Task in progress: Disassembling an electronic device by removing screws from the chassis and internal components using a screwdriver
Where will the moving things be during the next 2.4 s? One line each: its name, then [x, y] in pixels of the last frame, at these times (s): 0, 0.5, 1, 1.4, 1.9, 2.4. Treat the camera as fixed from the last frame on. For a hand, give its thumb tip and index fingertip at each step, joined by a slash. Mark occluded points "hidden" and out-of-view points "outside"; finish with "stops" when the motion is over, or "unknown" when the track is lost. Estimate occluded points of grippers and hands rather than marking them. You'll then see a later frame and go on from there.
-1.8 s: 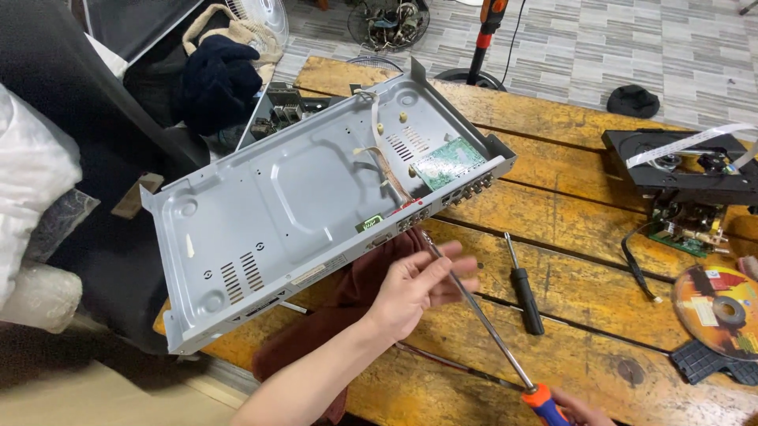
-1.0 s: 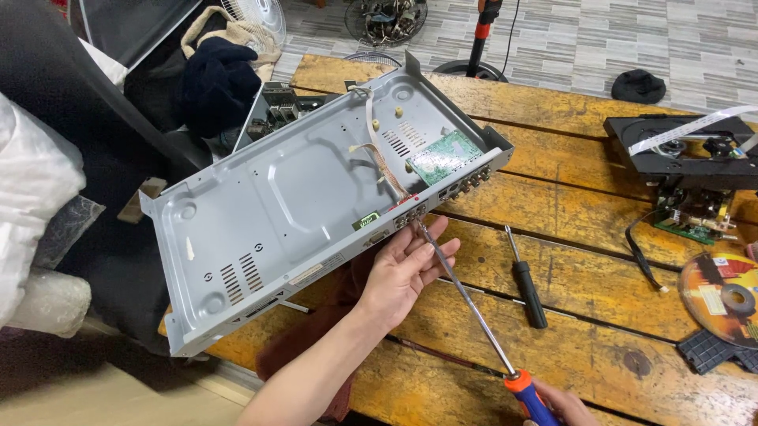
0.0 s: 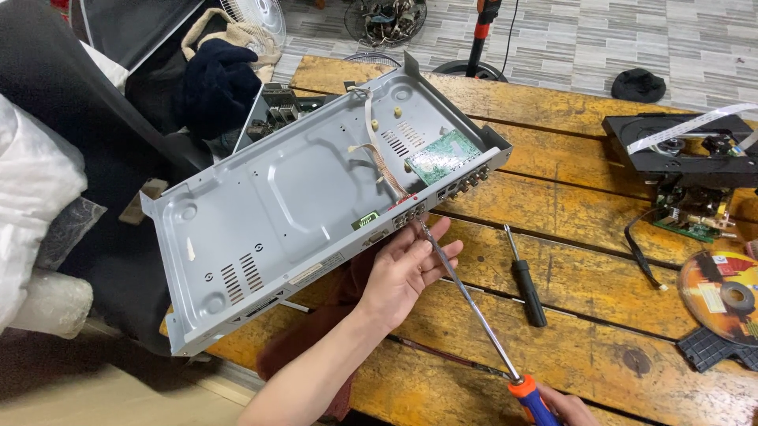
left hand: [427, 243]/[433, 222] [411, 233]/[424, 225] stops

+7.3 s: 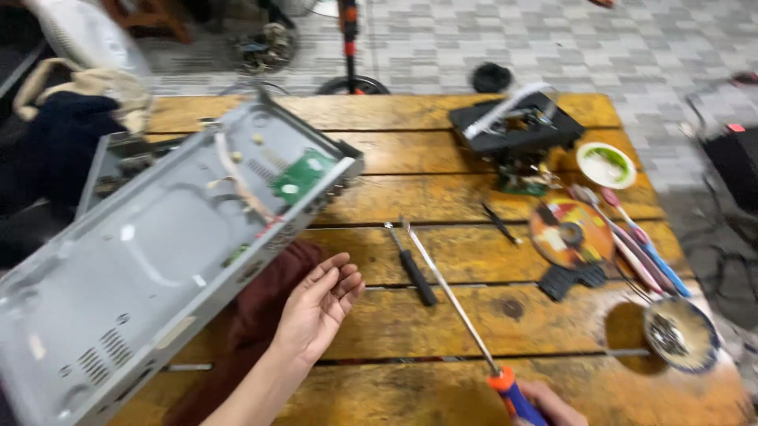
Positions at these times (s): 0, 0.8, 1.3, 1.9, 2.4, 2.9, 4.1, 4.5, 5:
long screwdriver with blue and orange handle: [480, 341] [480, 315] [476, 316] [496, 285] [497, 272] [492, 282] stops
small black-handled screwdriver: [411, 266] [411, 266] [411, 266] [411, 266] [411, 266] [411, 266] [238, 216] [228, 210] [232, 69]
red connector board with ribbon cable: [271, 221] [271, 221] [271, 221] [271, 221] [271, 221] hidden hidden [251, 236] [231, 142]
left hand: [334, 272]/[345, 259] [696, 336]/[717, 339] [684, 327]/[691, 331] [479, 333]/[482, 330] [419, 329]/[419, 322] [296, 244]/[263, 197] [243, 279]/[222, 271] [241, 281]/[220, 271] [247, 282]/[225, 266]
right hand: [510, 407]/[501, 388] [505, 378]/[515, 369] [501, 378]/[509, 368] [520, 340]/[531, 316] [510, 328]/[536, 300] [415, 313]/[442, 268] [256, 224]/[267, 210] [244, 220]/[256, 207] [222, 102]/[226, 121]

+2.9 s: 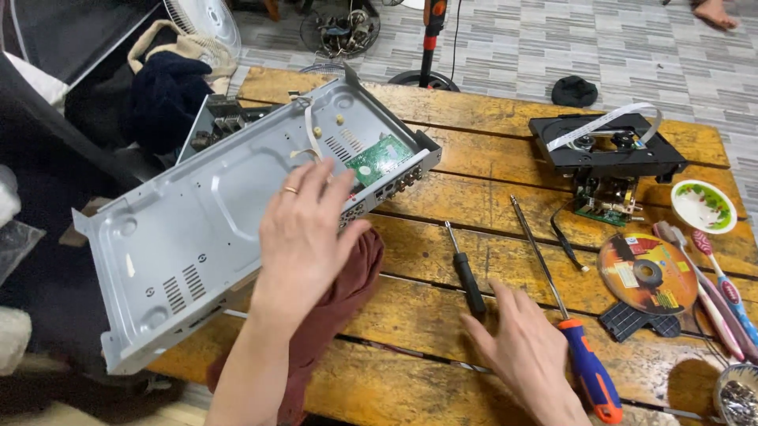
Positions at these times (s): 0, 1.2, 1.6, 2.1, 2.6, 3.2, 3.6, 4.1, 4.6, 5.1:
small black-handled screwdriver: [463, 269] [312, 188] [305, 180] [346, 48] outside [689, 209] [626, 225] [487, 267] [414, 255] [415, 253]
gray metal device chassis: [255, 217] [256, 211] [256, 209] [250, 215] [270, 177] [265, 189] [249, 201] [251, 213] stops
red connector board with ribbon cable: hidden hidden [326, 209] [339, 117] [756, 314] [642, 243] [593, 246] stops
left hand: [368, 223]/[348, 173] [310, 246]/[293, 235] [309, 248]/[292, 234] [314, 249]/[297, 231] [332, 241]/[327, 201] [343, 239]/[328, 225] [344, 248]/[339, 200] [345, 258]/[351, 189] [359, 239]/[342, 194] [367, 225]/[349, 212]
right hand: [462, 316]/[497, 278] [329, 198]/[341, 187] [320, 192]/[331, 182] [334, 77]/[333, 95] outside [660, 222]/[664, 238] [616, 238]/[634, 231] [485, 299]/[474, 282] [420, 277]/[417, 265] [423, 276]/[421, 257]

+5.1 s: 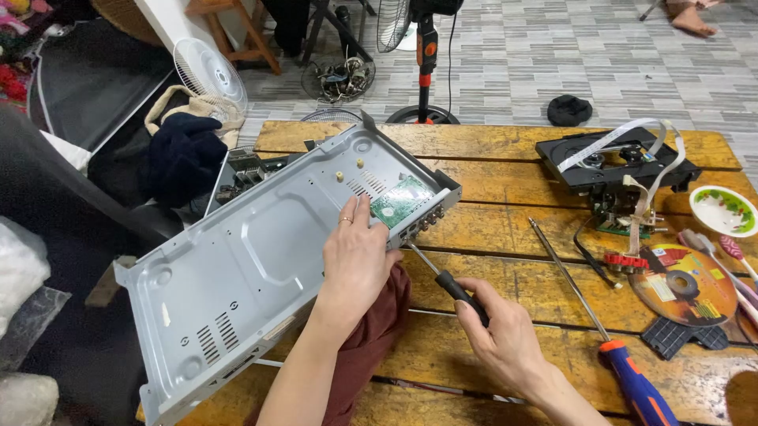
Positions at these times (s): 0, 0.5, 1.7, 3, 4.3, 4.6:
small black-handled screwdriver: [448, 282] [445, 286] [437, 297] [431, 311] stops
left hand: [398, 257]/[379, 247] [401, 257]/[375, 258] [392, 257]/[366, 270] [381, 273]/[356, 284] [383, 271]/[361, 274] [385, 269]/[363, 281]
right hand: [461, 305]/[455, 286] [456, 312]/[460, 281] [440, 332]/[460, 325] [447, 360]/[456, 344] [444, 350]/[448, 349] [439, 352]/[433, 346]

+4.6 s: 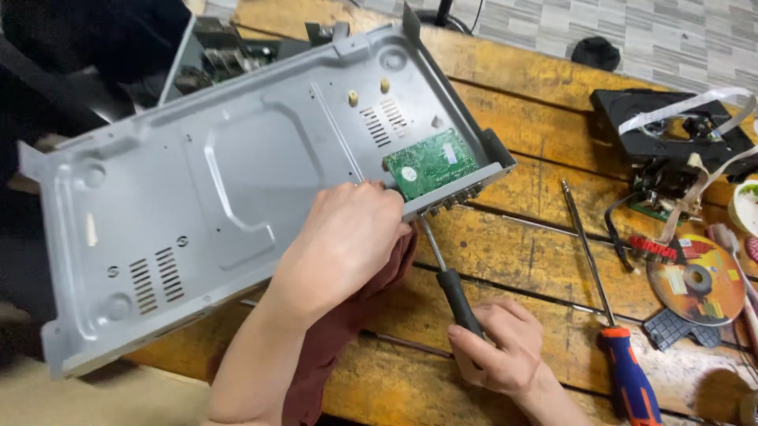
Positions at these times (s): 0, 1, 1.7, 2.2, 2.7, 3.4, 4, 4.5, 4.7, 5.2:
small black-handled screwdriver: [451, 285] [463, 287] [461, 301] [455, 310] [456, 284] [459, 285] [456, 278] [462, 286] stops
gray metal device chassis: [272, 189] [290, 182] [275, 194] [282, 193] [273, 197] [276, 196] [286, 195] [293, 198] [298, 196] [287, 197]
left hand: [405, 226]/[375, 237] [404, 232]/[383, 221] [402, 245]/[371, 252] [391, 239]/[361, 255] [398, 232]/[362, 242] [399, 230]/[362, 237] [404, 247]/[382, 224] [444, 316]/[435, 317] [407, 243]/[381, 210] [405, 239]/[372, 242]
right hand: [458, 337]/[454, 330] [480, 348]/[501, 331] [475, 354]/[486, 349] [460, 412]/[454, 353] [473, 334]/[468, 324] [477, 357]/[471, 323] [466, 322]/[473, 291] [474, 327]/[467, 321] [476, 326]/[477, 313] [478, 334]/[489, 314]

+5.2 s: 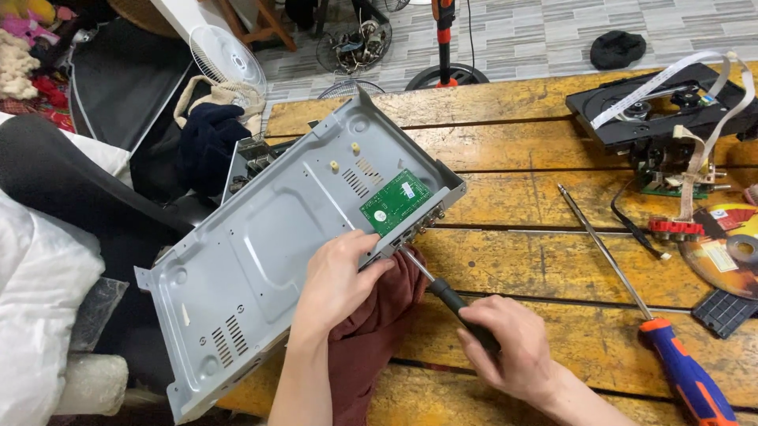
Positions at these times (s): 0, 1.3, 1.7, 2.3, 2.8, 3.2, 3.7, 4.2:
small black-handled screwdriver: [442, 290] [434, 293] [431, 293] [449, 294] [431, 331] [438, 296] [432, 294] [431, 294]
gray metal device chassis: [294, 248] [276, 249] [290, 245] stops
left hand: [393, 264]/[361, 270] [387, 271]/[389, 200] [382, 260]/[381, 195] [373, 260]/[385, 184] [369, 256]/[387, 184] stops
right hand: [461, 333]/[465, 313] [446, 334]/[444, 322] [442, 341]/[434, 328] [484, 314]/[461, 301] [467, 357]/[441, 352] [456, 335]/[432, 314] [451, 334]/[425, 302] [449, 333]/[424, 301]

